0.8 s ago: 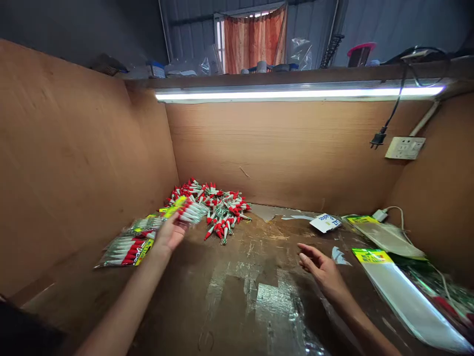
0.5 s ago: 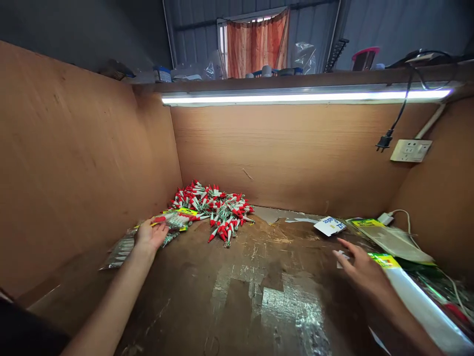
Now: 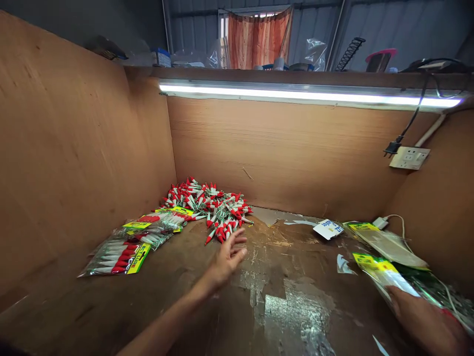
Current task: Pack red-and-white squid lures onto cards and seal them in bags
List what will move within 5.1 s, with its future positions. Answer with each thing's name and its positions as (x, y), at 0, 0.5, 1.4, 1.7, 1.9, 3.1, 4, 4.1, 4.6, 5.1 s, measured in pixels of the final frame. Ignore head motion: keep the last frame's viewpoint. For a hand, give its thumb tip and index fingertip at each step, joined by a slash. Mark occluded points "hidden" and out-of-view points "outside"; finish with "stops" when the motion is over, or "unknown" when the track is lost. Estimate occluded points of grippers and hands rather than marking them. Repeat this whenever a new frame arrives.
clear bag with yellow-green header: (345, 296) (281, 280) (279, 284) stops
white card with blue lettering: (328, 229) (328, 229) (267, 247) (252, 266) (252, 267) (251, 255) (258, 268) (258, 270) (257, 265) (252, 255)
red-and-white squid lure: hidden hidden hidden hidden (220, 229) (267, 250) (252, 279) (252, 280) (252, 275) (251, 263)
red-and-white squid lure: hidden hidden hidden hidden hidden hidden hidden (243, 204) (245, 197) (268, 239)
left hand: (246, 250)/(244, 231) (257, 320)/(268, 283) (258, 281)/(245, 236) (245, 285)/(242, 242) (243, 290)/(243, 246) (238, 271)/(244, 236) (239, 287)/(249, 246) (241, 289)/(251, 247) (239, 285)/(245, 244) (237, 269)/(244, 237)

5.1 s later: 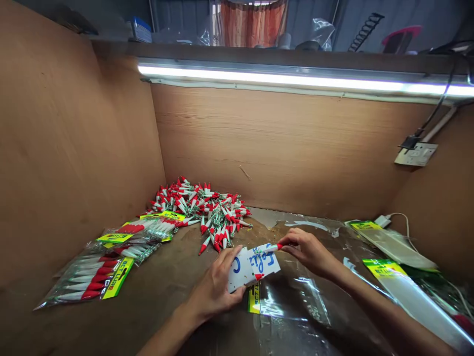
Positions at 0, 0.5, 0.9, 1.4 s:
white card with blue lettering: (253, 266) (257, 275) (255, 277) (256, 280)
red-and-white squid lure: (253, 278) (258, 286) (254, 290) (255, 294)
red-and-white squid lure: (272, 248) (256, 278) (253, 282) (254, 285)
red-and-white squid lure: hidden hidden (230, 218) (242, 191)
left hand: (238, 286)/(244, 247) (242, 298)/(249, 254) (240, 303)/(247, 257) (239, 306)/(247, 259)
right hand: (282, 246)/(280, 247) (255, 243)/(254, 246) (231, 221)/(235, 226) (245, 199)/(245, 205)

